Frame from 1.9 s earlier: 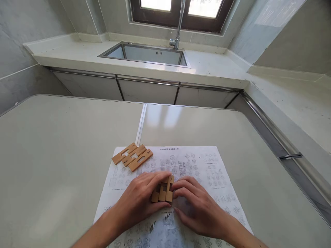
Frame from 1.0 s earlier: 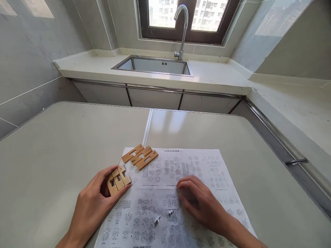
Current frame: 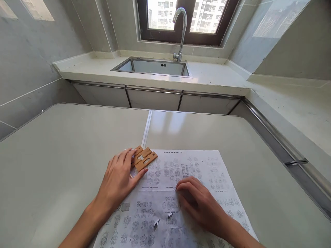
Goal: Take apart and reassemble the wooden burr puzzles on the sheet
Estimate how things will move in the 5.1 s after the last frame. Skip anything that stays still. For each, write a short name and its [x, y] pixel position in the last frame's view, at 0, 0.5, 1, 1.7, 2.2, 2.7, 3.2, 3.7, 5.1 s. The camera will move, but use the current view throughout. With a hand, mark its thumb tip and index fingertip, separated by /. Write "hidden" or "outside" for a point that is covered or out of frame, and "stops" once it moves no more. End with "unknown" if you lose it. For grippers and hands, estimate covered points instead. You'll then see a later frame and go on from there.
brown wooden slat with oval slot: [146, 161] [149, 161] [164, 169] [167, 172] [179, 185] [184, 186] [184, 184] [186, 181] [194, 180]
brown notched wooden slat: [143, 155] [145, 155] [159, 162] [162, 164] [173, 174] [175, 176] [173, 172] [171, 172] [176, 181]
brown notched wooden slat marked 3: [137, 152] [140, 150] [152, 156] [156, 156] [168, 165] [171, 166] [168, 164] [167, 163] [164, 164]
left hand: [145, 167]/[137, 151] [144, 165]/[139, 151] [154, 166]/[152, 155] [154, 169]/[157, 165] [163, 181]/[168, 176] [165, 181]/[170, 180] [164, 179]/[166, 174] [163, 178]/[163, 173] [173, 182]/[171, 191]
right hand: [185, 196]/[178, 195] [184, 195]/[178, 194] [184, 195]/[178, 195] [184, 193]/[178, 193] [182, 194]/[183, 174] [184, 195]/[185, 171] [182, 194]/[185, 170] [184, 188]/[188, 169] [201, 196]/[190, 166]

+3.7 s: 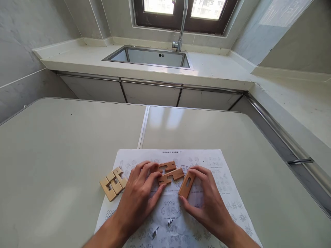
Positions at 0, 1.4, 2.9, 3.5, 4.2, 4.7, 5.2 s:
brown wooden slat with oval slot: [187, 185] [197, 186] [183, 197] [183, 201] [184, 201] [178, 193] [168, 177]
brown notched wooden slat: [171, 177] [178, 190] [176, 196] [178, 199] [179, 200] [175, 193] [166, 177]
left hand: [162, 182]/[162, 176] [174, 190]/[172, 198] [172, 195]/[171, 204] [177, 200]/[176, 207] [177, 201]/[178, 206] [169, 194]/[172, 195] [161, 184]/[169, 177]
right hand: [185, 192]/[189, 172] [207, 208]/[192, 170] [190, 226]/[185, 181] [190, 231]/[183, 184] [190, 231]/[182, 184] [206, 192]/[187, 175] [187, 192]/[177, 181]

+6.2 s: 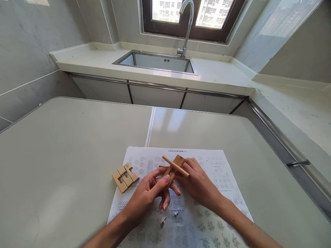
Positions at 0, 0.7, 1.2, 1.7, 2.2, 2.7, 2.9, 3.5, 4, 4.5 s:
brown wooden slat with oval slot: [175, 166] [170, 168] [173, 170] [176, 176] [177, 177] [185, 180] [187, 183] [187, 181] [203, 158] [217, 154]
brown notched wooden slat: [173, 170] [169, 169] [172, 173] [180, 183] [182, 187] [181, 190] [185, 191] [186, 187] [203, 159] [217, 154]
brown notched wooden slat marked 3: [184, 168] [207, 176] [200, 178] [196, 185] [194, 183] [187, 181] [185, 182] [183, 179] [203, 158] [216, 151]
left hand: [172, 175]/[178, 172] [169, 170]/[173, 179] [172, 171]/[179, 180] [182, 185]/[189, 193] [182, 185]/[188, 195] [181, 185]/[189, 196] [185, 191]/[191, 208] [182, 188]/[183, 206] [179, 182]/[179, 200] [183, 188]/[178, 202]
right hand: [180, 173]/[173, 172] [206, 168]/[199, 176] [201, 177]/[192, 182] [199, 186]/[184, 177] [198, 183]/[186, 182] [195, 185]/[189, 183] [192, 184]/[189, 186] [193, 187]/[191, 191] [206, 167]/[204, 174] [217, 159]/[216, 154]

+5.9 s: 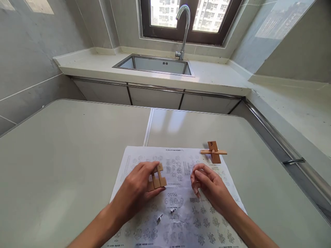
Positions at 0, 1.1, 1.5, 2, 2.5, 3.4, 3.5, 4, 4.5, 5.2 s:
pale notched wooden block marked 1: [150, 183] [172, 181] [177, 190] [169, 175] [169, 174] [179, 209] [179, 213] [182, 207] [179, 191] [194, 163]
pale notched wooden block marked 2: [156, 179] [168, 173] [173, 171] [173, 171] [180, 180] [188, 219] [188, 224] [189, 208] [182, 191] [194, 163]
pale notched wooden block marked 3: [162, 176] [183, 183] [177, 184] [169, 170] [170, 169] [182, 201] [183, 206] [184, 200] [178, 185] [194, 163]
left hand: [161, 184]/[160, 165] [179, 201]/[175, 171] [182, 215]/[179, 178] [178, 192]/[170, 167] [177, 188]/[169, 164] [183, 247]/[190, 199] outside/[190, 207] [189, 241]/[192, 196] [186, 215]/[182, 177] [180, 194]/[174, 166]
right hand: [196, 171]/[194, 175] [187, 190]/[182, 181] [185, 191]/[184, 186] [182, 190]/[183, 179] [183, 188]/[181, 182] [196, 247]/[191, 196] outside/[191, 200] [192, 214]/[188, 189] [186, 194]/[181, 189] [199, 165]/[194, 179]

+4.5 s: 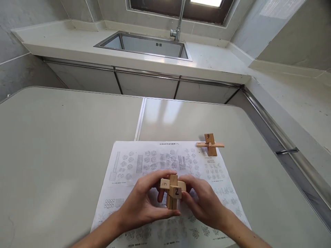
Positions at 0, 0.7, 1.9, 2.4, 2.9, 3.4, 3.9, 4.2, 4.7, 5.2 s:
pale notched wooden block marked 1: [173, 192] [189, 160] [197, 149] stops
pale notched wooden block marked 2: [176, 192] [189, 160] [197, 149] stops
pale notched wooden block marked 3: [172, 185] [189, 159] [197, 149] stops
left hand: [181, 217]/[176, 176] [174, 193]/[167, 163] [169, 188]/[174, 192] stops
right hand: [180, 193]/[175, 187] [194, 161]/[188, 175] [179, 178]/[181, 184] [179, 178]/[180, 184] [179, 178]/[180, 184] [179, 178]/[180, 185] [179, 177]/[181, 184] [180, 177]/[180, 183] [180, 176]/[180, 182] [184, 171]/[184, 178]

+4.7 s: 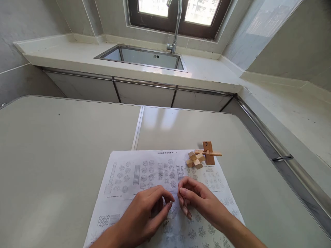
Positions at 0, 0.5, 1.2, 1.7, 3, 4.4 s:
brown wooden slat with oval slot: [210, 153] [210, 153] [210, 153] [210, 153] [210, 153] [170, 208]
brown notched wooden slat: [207, 153] [207, 153] [207, 153] [207, 153] [208, 153] [169, 210]
brown notched wooden slat marked 3: [208, 153] [208, 153] [208, 153] [208, 153] [209, 151] [170, 207]
left hand: [169, 204]/[174, 208] [169, 203]/[173, 208] [168, 204]/[172, 208] [168, 203]/[172, 207] [168, 203]/[172, 209] [173, 239]/[170, 183]
right hand: [179, 188]/[179, 194] [183, 184]/[184, 190] [210, 165]/[219, 186] [210, 160]/[213, 172] [212, 158]/[206, 158] [178, 216]/[173, 208]

